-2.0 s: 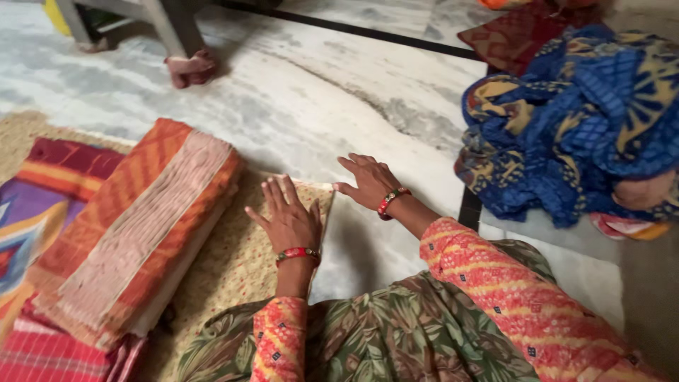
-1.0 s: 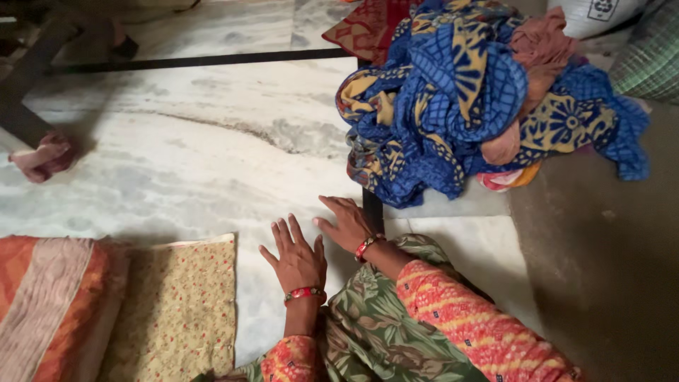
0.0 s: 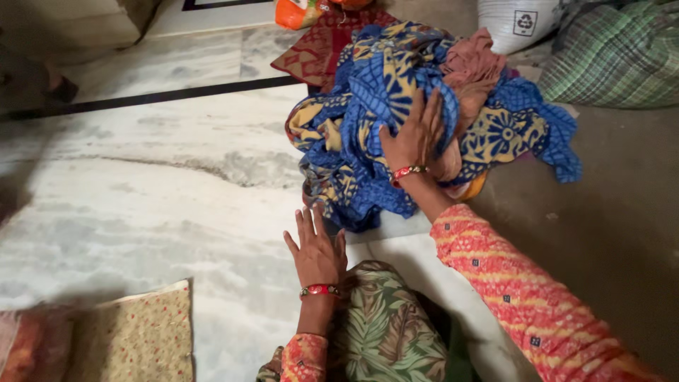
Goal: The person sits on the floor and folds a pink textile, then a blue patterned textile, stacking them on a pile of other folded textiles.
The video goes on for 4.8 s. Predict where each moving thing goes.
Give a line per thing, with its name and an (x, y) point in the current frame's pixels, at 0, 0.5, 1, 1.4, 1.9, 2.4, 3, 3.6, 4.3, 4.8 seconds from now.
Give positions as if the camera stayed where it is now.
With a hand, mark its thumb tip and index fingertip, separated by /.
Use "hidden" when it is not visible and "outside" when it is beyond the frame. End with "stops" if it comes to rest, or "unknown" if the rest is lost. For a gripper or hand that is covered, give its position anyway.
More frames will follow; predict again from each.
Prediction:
pink fringed scarf: (467, 90) (467, 90) (468, 91) (462, 98) (372, 179) (258, 199) (144, 378) (159, 354) (196, 313) (204, 314)
blue patterned textile: (408, 122) (409, 124) (410, 133) (410, 133) (410, 133) (410, 133) (410, 133) (393, 133) (414, 123) (430, 123)
left hand: (341, 232)/(315, 206) (371, 227)/(345, 204) (380, 234)/(357, 204) (387, 233)/(353, 199) (251, 214)/(247, 208) (81, 248)/(92, 238) outside/(7, 377) (64, 366)/(79, 348) (86, 356)/(87, 353) (86, 354)/(88, 348)
right hand: (383, 124)/(422, 87) (333, 168)/(328, 154) (394, 158)/(408, 126) (393, 147)/(400, 135) (251, 263)/(243, 239) (304, 206)/(306, 166) (252, 270)/(250, 260) (297, 210)/(300, 174) (366, 153)/(370, 145) (405, 154)/(415, 131)

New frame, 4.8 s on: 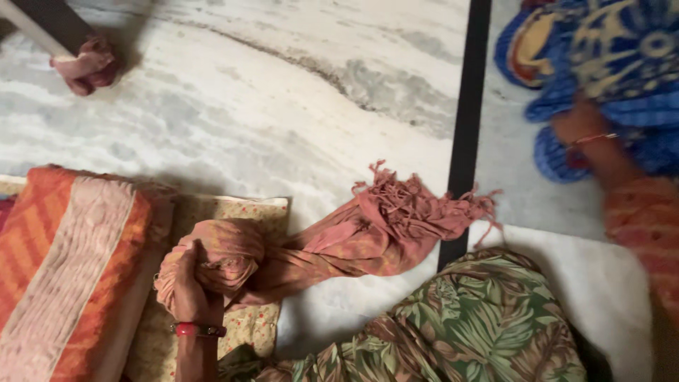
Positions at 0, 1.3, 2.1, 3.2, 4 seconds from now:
pink fringed scarf: (318, 249) (319, 239) (324, 224) (352, 260) (356, 269)
blue patterned textile: (610, 80) (583, 97) stops
left hand: (187, 249)/(189, 243) (246, 248)/(250, 252) (258, 269)/(264, 272) (253, 272)/(256, 270) (290, 279)/(286, 278)
right hand: (553, 114)/(578, 87) (365, 226)/(366, 217) (418, 201)/(424, 178) (389, 258)/(381, 248) (395, 260)/(383, 252)

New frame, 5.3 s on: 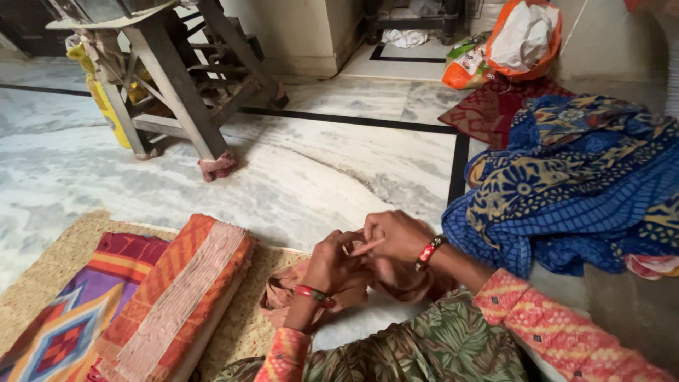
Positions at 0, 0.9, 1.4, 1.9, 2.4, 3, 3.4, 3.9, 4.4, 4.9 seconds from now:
pink fringed scarf: (366, 278) (367, 231) (364, 274) (355, 258) (350, 290) (345, 285) (384, 286) (398, 267) (357, 273) (362, 274)
left hand: (365, 260)/(361, 238) (192, 248)/(198, 247) (363, 258)/(337, 213) (305, 218)/(318, 212) (298, 254)/(304, 270) (359, 341)/(341, 341) (333, 333)/(323, 339) (227, 338)/(223, 332) (326, 285)/(323, 275) (303, 277)/(302, 269)
right hand: (374, 250)/(375, 240) (571, 102)/(566, 104) (375, 202)/(371, 196) (390, 194)/(380, 187) (345, 243)/(333, 236) (386, 293)/(381, 291) (463, 201)/(460, 197) (505, 181)/(495, 185) (344, 297)/(344, 281) (370, 216)/(378, 218)

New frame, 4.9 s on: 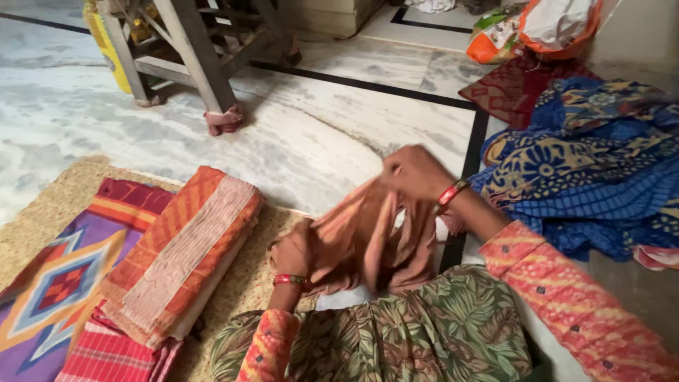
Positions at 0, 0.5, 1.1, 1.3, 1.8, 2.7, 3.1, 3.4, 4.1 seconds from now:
pink fringed scarf: (371, 233) (394, 252) (397, 223) (392, 222) (394, 230) (371, 253) (367, 231) (366, 198) (362, 239)
left hand: (311, 232)/(310, 225) (362, 217)/(358, 213) (337, 240)/(327, 247) (325, 211)/(325, 218) (359, 207)/(351, 200) (328, 201)/(323, 195) (318, 210)/(319, 206) (269, 206)/(273, 202) (282, 202)/(295, 222)
right hand: (385, 176)/(394, 179) (368, 232)/(359, 217) (455, 120)/(463, 123) (419, 150)/(431, 128) (390, 163)/(400, 162) (346, 223)/(336, 190) (368, 172)/(365, 171) (404, 115)/(398, 112) (361, 154)/(366, 161)

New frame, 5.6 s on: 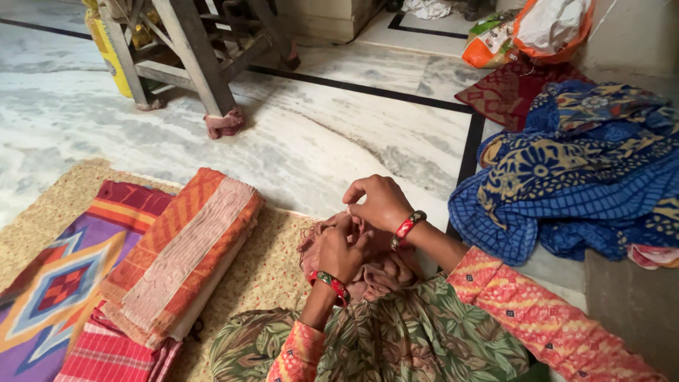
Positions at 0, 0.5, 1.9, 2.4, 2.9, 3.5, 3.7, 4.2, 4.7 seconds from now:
pink fringed scarf: (371, 265) (367, 262) (349, 250) (328, 232) (328, 212) (325, 168) (332, 180) (341, 204) (340, 211)
left hand: (372, 229)/(358, 229) (347, 227)/(349, 219) (277, 215)/(278, 217) (219, 182)/(223, 182) (197, 164)/(199, 165) (182, 105)/(186, 104) (180, 102)/(197, 106) (219, 127)/(237, 134) (225, 137)/(226, 141)
right hand: (353, 207)/(351, 204) (357, 212)/(342, 209) (364, 224)/(362, 215) (368, 216)/(366, 196) (390, 179)/(385, 169) (412, 113)/(411, 99) (406, 123)/(410, 115) (407, 126)/(408, 122) (404, 127)/(414, 131)

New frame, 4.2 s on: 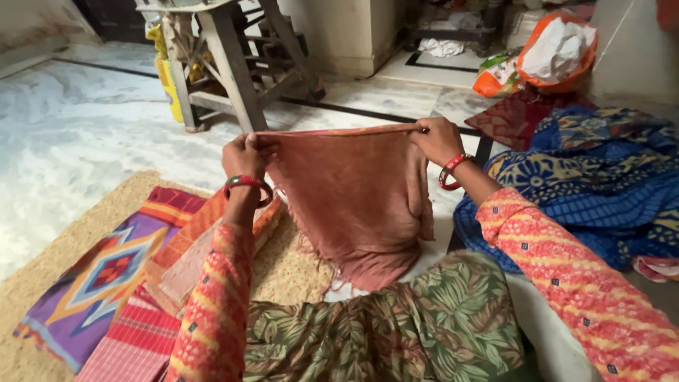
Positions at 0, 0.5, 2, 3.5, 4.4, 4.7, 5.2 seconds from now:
pink fringed scarf: (350, 202) (350, 210) (370, 212) (369, 189) (368, 201) (363, 203) (372, 201)
left hand: (251, 131)/(265, 137) (255, 141)/(255, 145) (288, 183)/(282, 167) (303, 125)/(297, 133) (308, 126)/(307, 133) (285, 149)/(286, 156) (310, 149)/(316, 155)
right hand: (410, 134)/(412, 132) (409, 136)/(418, 141) (415, 155)/(431, 151) (401, 123)/(413, 129) (399, 142)/(403, 153) (385, 151)/(396, 159) (420, 160)/(434, 162)

